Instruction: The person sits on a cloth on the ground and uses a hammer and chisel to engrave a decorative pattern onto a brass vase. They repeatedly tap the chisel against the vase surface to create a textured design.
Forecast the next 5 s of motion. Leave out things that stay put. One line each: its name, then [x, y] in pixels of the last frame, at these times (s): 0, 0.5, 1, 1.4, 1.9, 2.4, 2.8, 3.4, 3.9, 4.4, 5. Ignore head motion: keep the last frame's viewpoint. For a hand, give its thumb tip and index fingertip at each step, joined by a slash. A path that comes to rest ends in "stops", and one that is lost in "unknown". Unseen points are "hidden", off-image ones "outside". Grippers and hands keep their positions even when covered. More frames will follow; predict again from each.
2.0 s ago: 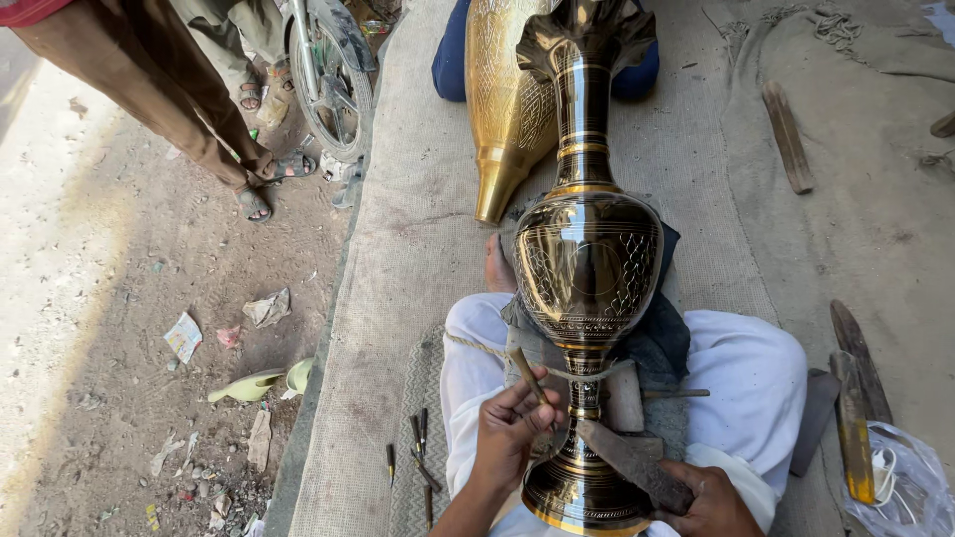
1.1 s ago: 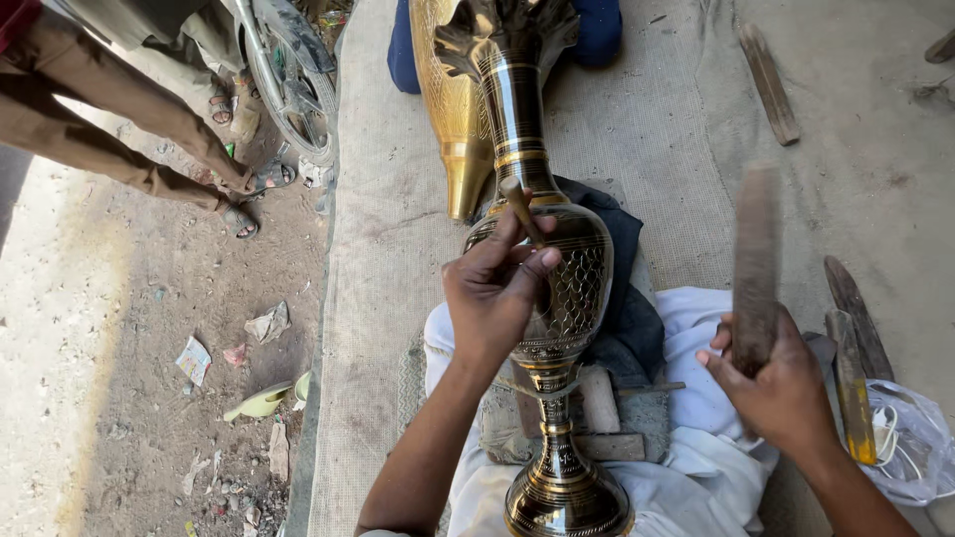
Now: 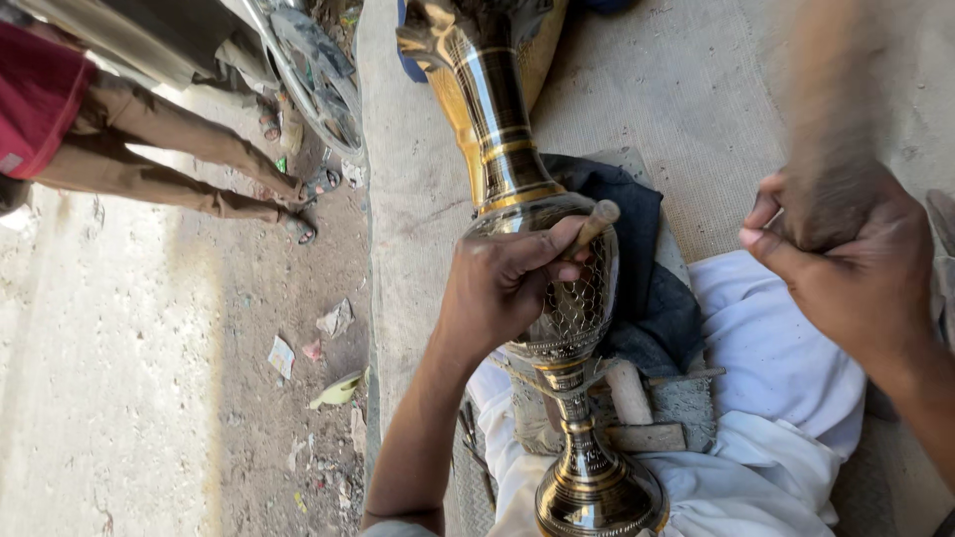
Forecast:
small metal chisel: [588, 233] [585, 242] [599, 228] [624, 237] [604, 216] [549, 229] [538, 208] [595, 212] [627, 223] [579, 201] [517, 201]
wooden mallet stick: [830, 119] [681, 211] [689, 211] [842, 186] [720, 191] [674, 138] [667, 140] [740, 133] [770, 175] [852, 26] [675, 114]
left hand: [568, 265]/[585, 224] [549, 268]/[580, 227] [554, 267]/[591, 216] [583, 261]/[623, 227] [559, 255]/[598, 204] [541, 265]/[540, 212] [551, 240]/[532, 197] [561, 247]/[590, 201] [595, 252]/[629, 224] [557, 232]/[574, 189] [540, 227]/[516, 195]
right hand: [744, 234]/[759, 212] [758, 235]/[743, 196] [770, 262]/[755, 214] [725, 277]/[746, 232] [782, 227]/[785, 171] [766, 162]/[739, 128] [790, 157]/[736, 108] [787, 195]/[768, 159] [767, 243]/[783, 197] [777, 163]/[784, 103] [831, 87]/[763, 69]

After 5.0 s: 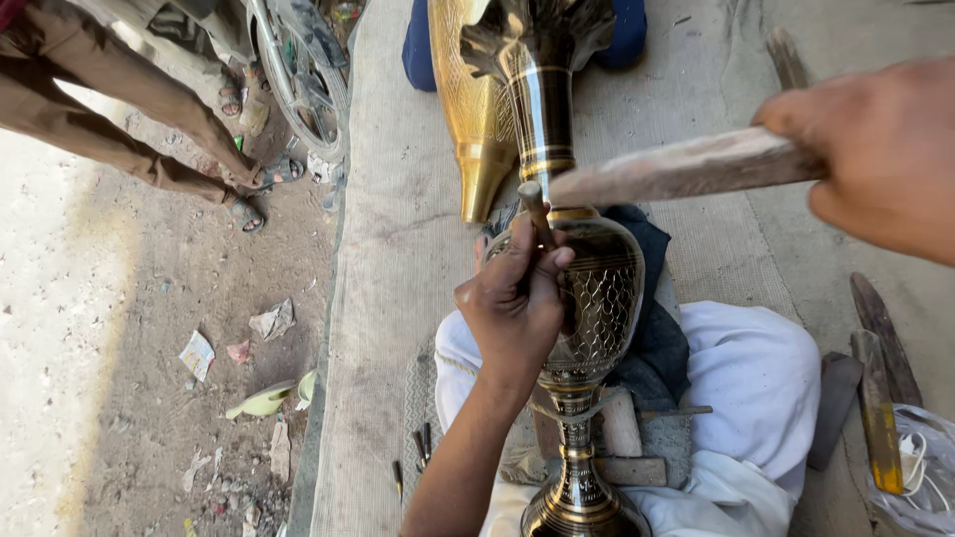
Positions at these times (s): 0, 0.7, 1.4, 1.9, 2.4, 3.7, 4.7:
small metal chisel: [539, 221] [551, 216] [616, 226] [647, 245] [587, 211] [433, 228] [534, 211]
wooden mallet stick: [689, 167] [647, 131] [715, 215] [748, 236] [800, 66] [691, 197] [663, 226]
left hand: [556, 250]/[541, 214] [568, 247]/[546, 210] [597, 260]/[616, 232] [605, 275]/[646, 245] [580, 244]/[590, 211] [459, 236]/[433, 208] [565, 249]/[518, 192]
right hand: [828, 168]/[773, 142] [766, 145]/[726, 117] [751, 280]/[741, 249] [754, 275]/[778, 236] [783, 180]/[765, 123] [703, 274]/[727, 261] [692, 289]/[711, 255]

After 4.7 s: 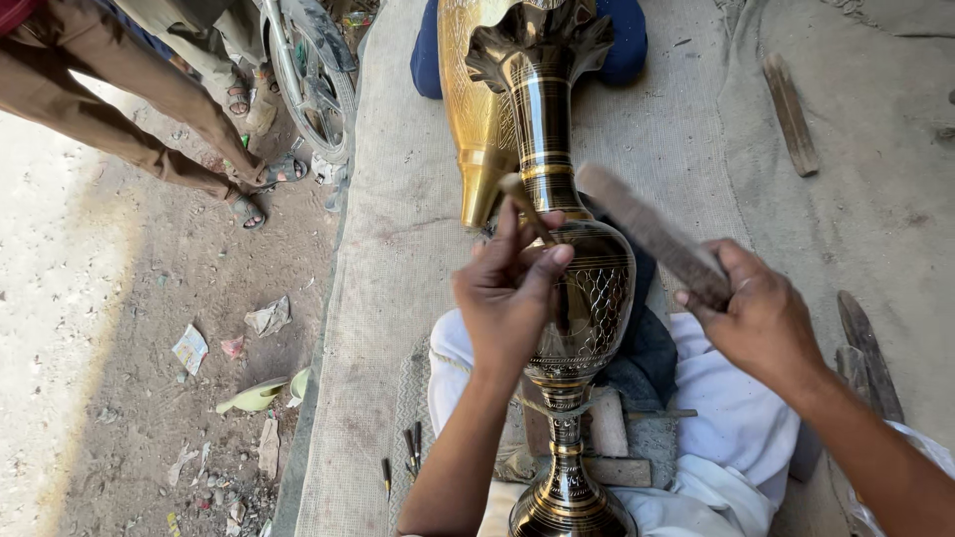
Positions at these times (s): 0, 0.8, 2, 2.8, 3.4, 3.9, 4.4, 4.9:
small metal chisel: [531, 213] [552, 216] [556, 214] [528, 218] [575, 207] [616, 212] [562, 210] [530, 235]
wooden mallet stick: [657, 236] [622, 141] [706, 60] [624, 68] [683, 144] [716, 181] [664, 112] [622, 143]
left hand: [560, 251]/[517, 194] [566, 246]/[548, 197] [559, 244]/[556, 201] [554, 244]/[530, 208] [570, 246]/[573, 198] [592, 248]/[622, 209] [552, 253]/[564, 204] [549, 259]/[530, 216]
right hand: [682, 298]/[702, 265] [742, 151]/[710, 122] [751, 173]/[733, 131] [753, 100]/[705, 57] [804, 158]/[754, 148] [761, 230]/[758, 197] [776, 166]/[738, 127] [768, 105]/[680, 73]

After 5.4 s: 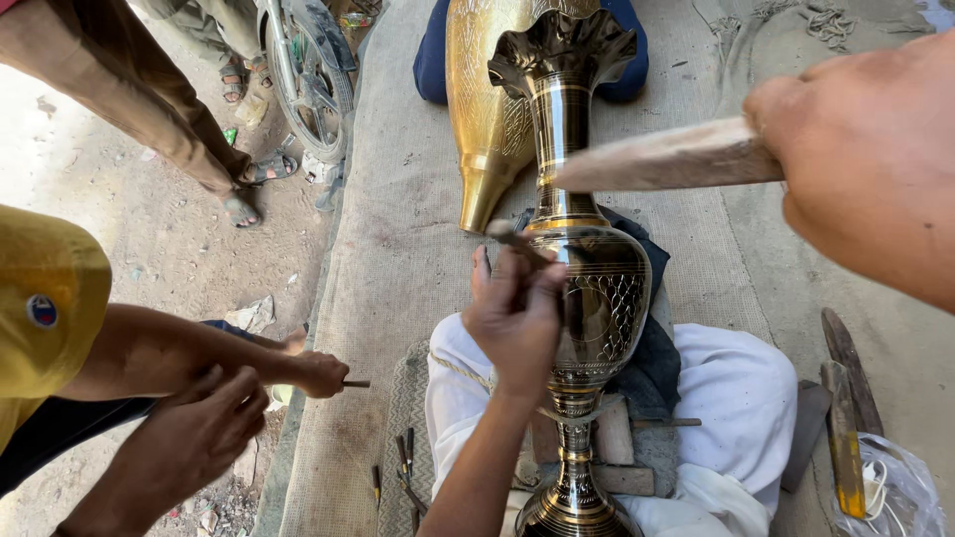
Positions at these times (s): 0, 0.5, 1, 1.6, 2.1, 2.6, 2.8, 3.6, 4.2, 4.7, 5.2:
small metal chisel: [521, 245] [522, 266] [542, 283] [565, 293] [646, 297] [665, 348] [667, 353] [619, 277] [621, 283] [592, 290] [531, 301]
wooden mallet stick: [671, 157] [677, 262] [648, 206] [646, 236] [816, 251] [867, 416] [853, 440] [690, 305] [721, 271] [776, 198] [586, 212]
left hand: [553, 267]/[530, 233] [561, 301]/[512, 242] [565, 296]/[530, 259] [566, 304]/[558, 264] [585, 323]/[648, 285] [590, 335]/[659, 338] [603, 352]/[652, 348] [578, 303]/[630, 251] [580, 307]/[625, 283] [565, 306]/[599, 268] [552, 309]/[525, 273]
right hand: [821, 164]/[790, 136] [717, 316]/[738, 259] [750, 244]/[726, 208] [805, 244]/[722, 197] [787, 317]/[797, 285] [761, 381]/[790, 377] [740, 382]/[768, 380] [736, 355]/[732, 320] [771, 308]/[769, 264] [761, 282]/[760, 240] [742, 223]/[663, 181]

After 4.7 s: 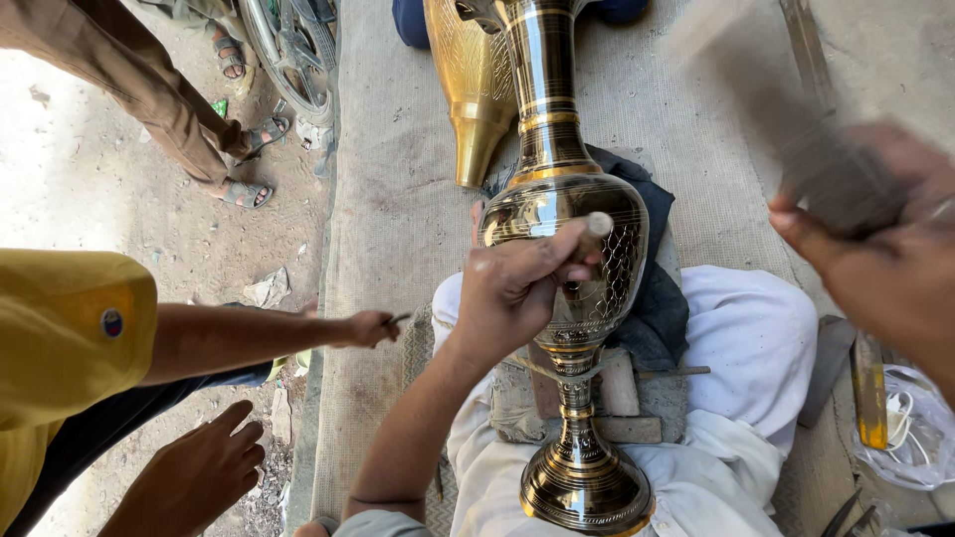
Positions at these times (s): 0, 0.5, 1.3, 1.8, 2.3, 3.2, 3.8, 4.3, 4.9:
small metal chisel: [588, 242] [525, 259] [518, 224] [532, 225] [573, 210] [634, 233] [647, 215] [643, 224] [581, 205]
wooden mallet stick: [791, 122] [573, 158] [541, 61] [543, 74] [683, 144] [737, 217] [694, 223] [766, 222] [708, 153]
left hand: [562, 261]/[593, 218] [548, 265]/[514, 230] [550, 237]/[497, 198] [557, 239]/[514, 205] [561, 240]/[568, 192] [576, 255]/[637, 214] [609, 247]/[649, 217] [603, 243]/[653, 207] [561, 239]/[582, 195]
right hand: [773, 220]/[771, 172] [747, 156]/[656, 115] [711, 94]/[647, 36] [744, 106]/[667, 75] [807, 168]/[763, 126] [773, 247]/[795, 219] [734, 276]/[743, 237] [785, 263]/[808, 233] [798, 166]/[778, 129]

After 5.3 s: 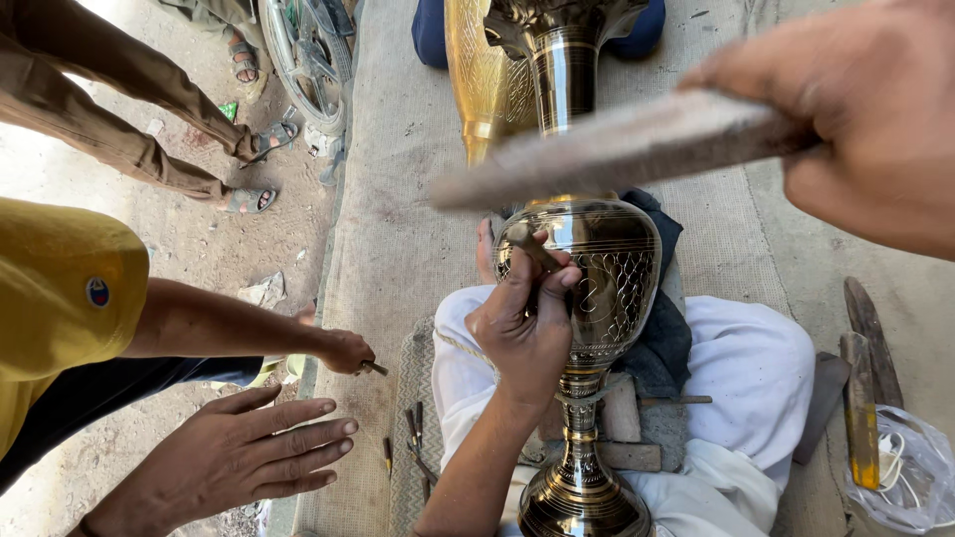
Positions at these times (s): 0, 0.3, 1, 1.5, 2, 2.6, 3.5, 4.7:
small metal chisel: [536, 251] [534, 254] [547, 262] [632, 247] [652, 260] [559, 253] [518, 287] [544, 257]
wooden mallet stick: [624, 151] [578, 110] [612, 126] [709, 226] [818, 231] [661, 184] [586, 198] [604, 138]
left hand: [561, 267]/[539, 222] [563, 269]/[529, 226] [566, 274]/[537, 232] [588, 278]/[636, 228] [600, 282]/[656, 240] [557, 275]/[564, 234] [546, 287]/[511, 251] [553, 272]/[549, 228]
right hand: [749, 130]/[672, 96] [781, 129]/[683, 80] [833, 168]/[725, 127] [798, 283]/[773, 237] [800, 272]/[820, 243] [778, 196]/[715, 148] [757, 187]/[704, 158] [773, 207]/[710, 152]

